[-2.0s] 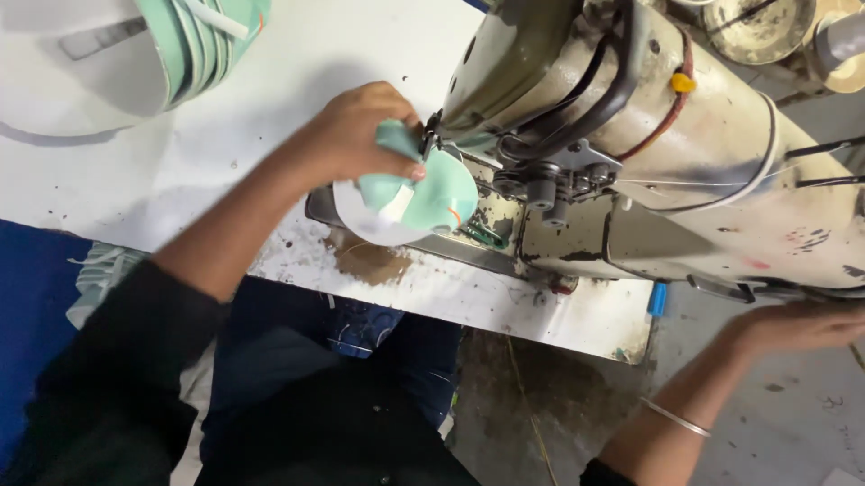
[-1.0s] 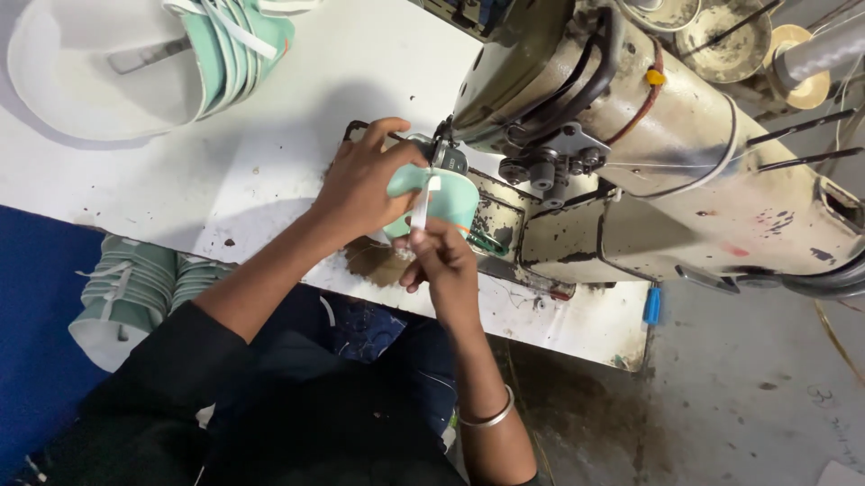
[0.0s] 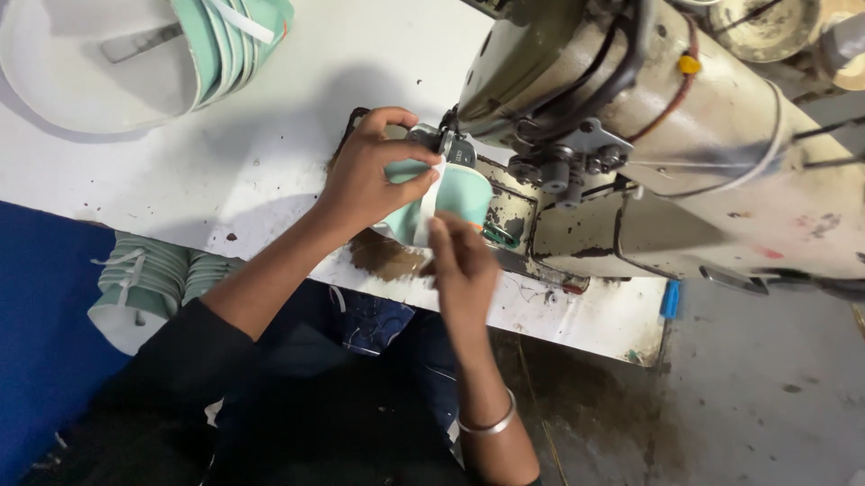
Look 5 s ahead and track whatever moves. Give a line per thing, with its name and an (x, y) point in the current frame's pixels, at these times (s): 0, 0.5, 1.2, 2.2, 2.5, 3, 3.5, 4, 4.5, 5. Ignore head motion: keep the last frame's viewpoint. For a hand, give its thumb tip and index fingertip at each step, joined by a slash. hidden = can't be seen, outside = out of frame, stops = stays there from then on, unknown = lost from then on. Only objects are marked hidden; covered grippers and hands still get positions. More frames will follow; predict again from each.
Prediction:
mint green and white shoe upper with white strap: (435, 200) (430, 201) (425, 194) (423, 187) (423, 186) (415, 188) (424, 186) (420, 190) (436, 170) (439, 165)
left hand: (432, 179)/(433, 161) (434, 177)/(431, 159) (418, 218)/(406, 178) (430, 200)/(428, 172) (428, 203)/(432, 174) (437, 193)/(435, 159) (442, 182)/(433, 143) (457, 140)/(454, 138) (437, 156)/(423, 151) (440, 149)/(423, 145)
right hand: (437, 227)/(433, 218) (452, 231)/(472, 197) (459, 243)/(471, 235) (400, 257)/(414, 229) (454, 225)/(472, 193) (465, 211)/(476, 191) (667, 279)/(656, 275) (766, 316)/(785, 299) (444, 214)/(492, 158) (450, 194)/(478, 150)

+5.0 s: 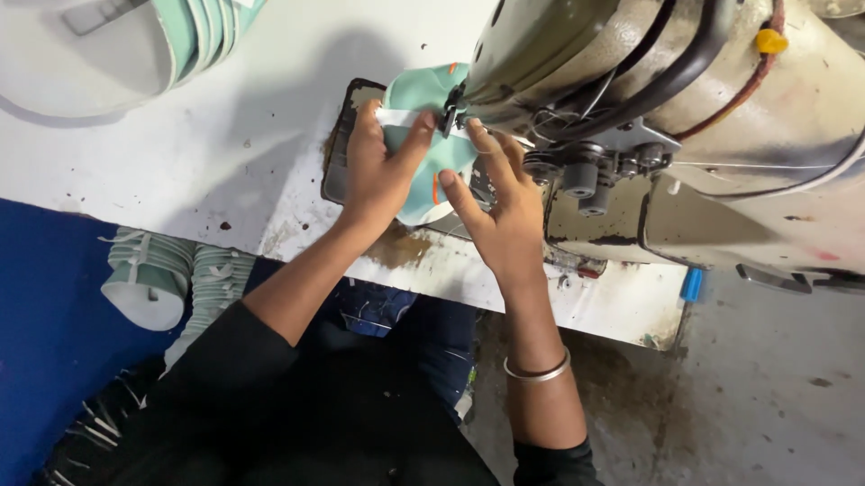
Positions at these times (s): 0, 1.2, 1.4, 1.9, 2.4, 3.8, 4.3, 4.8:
mint green and white shoe upper with white strap: (430, 140) (428, 145) (430, 130) (424, 104) (424, 64) stops
mint green and white shoe upper with white strap: (88, 40) (88, 40) (88, 40) (88, 40) (88, 40) (278, 227) (296, 319) (369, 295)
left hand: (430, 120)/(411, 115) (394, 181)/(409, 149) (397, 170)/(415, 138) (403, 131)/(423, 111) outside (332, 258)/(337, 250) (356, 336)/(340, 314) (395, 282)/(380, 220)
right hand: (442, 177)/(474, 122) (452, 198)/(458, 161) (459, 191)/(459, 157) (477, 175)/(469, 131) (454, 226)/(468, 213) (385, 323)/(384, 314) (370, 324)/(391, 259) (427, 239)/(444, 221)

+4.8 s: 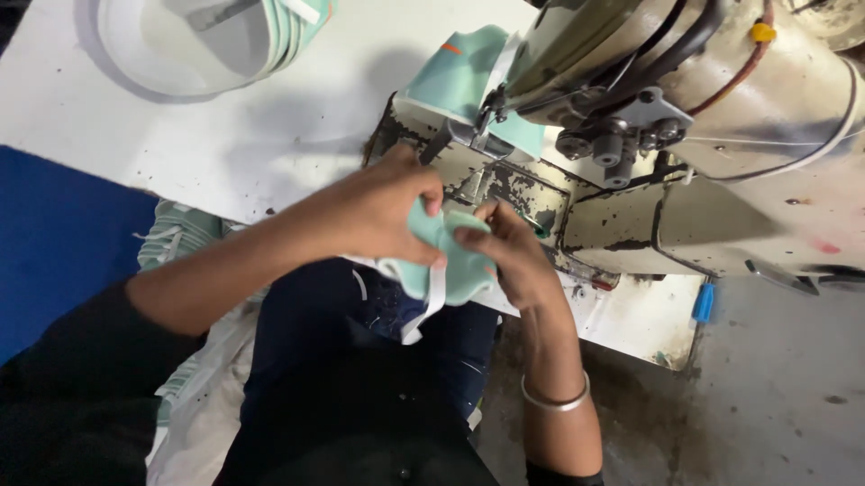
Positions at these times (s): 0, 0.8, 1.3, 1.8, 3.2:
mint green and white shoe upper with white strap: (432, 250) (469, 159) (460, 158) (451, 146) (459, 152)
left hand: (434, 271)/(425, 215) (464, 183)/(456, 139) (466, 162)/(461, 119) (478, 92)/(463, 39) (449, 159)/(462, 132)
right hand: (462, 238)/(477, 226) (492, 153)/(497, 137) (512, 157)/(506, 153) (524, 208)/(530, 208) (447, 204)/(470, 178)

